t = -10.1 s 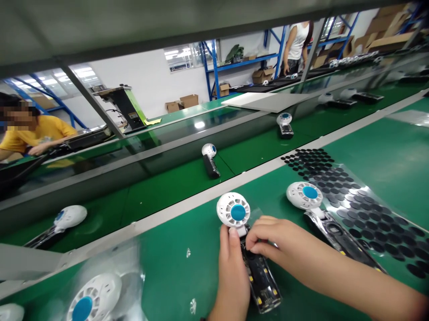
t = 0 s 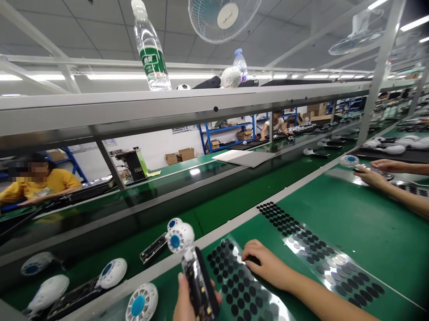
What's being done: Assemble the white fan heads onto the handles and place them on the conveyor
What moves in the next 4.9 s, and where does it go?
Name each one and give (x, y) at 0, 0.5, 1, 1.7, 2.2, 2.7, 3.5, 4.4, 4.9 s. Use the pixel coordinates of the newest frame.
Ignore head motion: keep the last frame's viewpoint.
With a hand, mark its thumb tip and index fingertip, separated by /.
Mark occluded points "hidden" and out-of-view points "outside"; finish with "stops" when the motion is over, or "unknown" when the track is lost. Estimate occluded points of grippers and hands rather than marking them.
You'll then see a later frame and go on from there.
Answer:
handheld fan with white head and black handle: hidden (213, 223) (204, 221) (200, 221) (197, 222) (205, 219) (218, 215) (218, 216) (217, 218)
clear sheet of black round stickers: (240, 285) (241, 269) stops
right hand: (250, 263)/(243, 265) (242, 245)/(236, 245) (232, 244)/(226, 242) (229, 246)/(225, 250) (228, 248)/(224, 249) (227, 230)/(225, 233) (228, 231)/(229, 236) (229, 231)/(229, 237) (224, 233)/(221, 224)

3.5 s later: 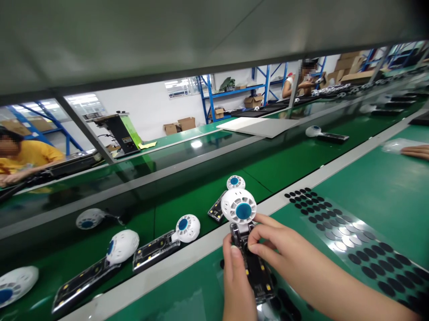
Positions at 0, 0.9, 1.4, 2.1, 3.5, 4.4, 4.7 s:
handheld fan with white head and black handle: (248, 243) (244, 242) (241, 246) (291, 144) (305, 141) stops
handheld fan with white head and black handle: (223, 200) (223, 200) (223, 200) (223, 200) (231, 259) (243, 254) (243, 254)
left hand: (232, 240)/(238, 231) (231, 241)/(234, 230) (232, 244)/(230, 232) (228, 242)/(228, 228) (215, 231)/(238, 241) (231, 230)/(224, 222) (230, 231)/(223, 224)
right hand: (252, 243)/(255, 256) (252, 241)/(253, 254) (243, 243)/(236, 223) (276, 143)/(279, 140) (272, 267)/(259, 269) (248, 244)/(244, 246) (250, 245)/(249, 250)

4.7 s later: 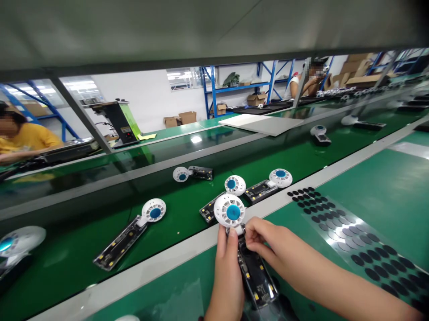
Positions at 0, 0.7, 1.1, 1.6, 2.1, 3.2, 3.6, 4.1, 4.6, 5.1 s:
handheld fan with white head and black handle: (245, 250) (246, 253) (247, 253) (244, 240) hidden (307, 131) stops
handheld fan with white head and black handle: (218, 201) (218, 201) (218, 201) (218, 201) (218, 201) (240, 236) (240, 235) (243, 237) (240, 235) (222, 232)
left hand: (231, 226)/(223, 219) (235, 227)/(227, 218) (233, 226)/(226, 218) (231, 225)/(225, 218) (222, 220)/(221, 214) (236, 230)/(231, 217) (239, 229)/(231, 215) (233, 226)/(239, 219) (258, 240)/(236, 221) (221, 226)/(225, 224)
right hand: (253, 241)/(251, 247) (249, 247)/(241, 260) (251, 247)/(247, 260) (246, 250)/(238, 222) unknown

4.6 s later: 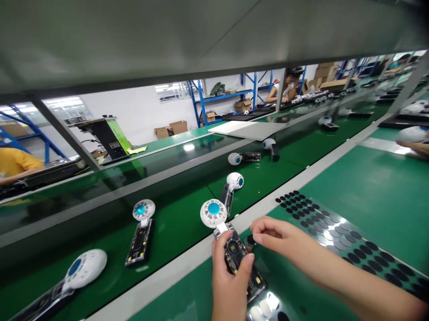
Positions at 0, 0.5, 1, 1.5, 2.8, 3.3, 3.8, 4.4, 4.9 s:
handheld fan with white head and black handle: (230, 247) (213, 246) (214, 248) (224, 254) (230, 247) (233, 194) (256, 171) stops
handheld fan with white head and black handle: (230, 192) (230, 192) (230, 192) (230, 192) (230, 192) (230, 192) (280, 162) (228, 249) (209, 264)
left hand: (248, 250)/(228, 232) (213, 239)/(217, 236) (219, 241)/(225, 239) (222, 241)/(204, 226) (223, 244)/(212, 227) unknown
right hand: (253, 236)/(259, 242) (264, 254)/(267, 261) (272, 285)/(262, 289) (242, 235)/(237, 244) (237, 239)/(228, 217) (227, 190)/(226, 184) (275, 167)/(277, 164) (275, 278)/(254, 271) (266, 290)/(255, 294)

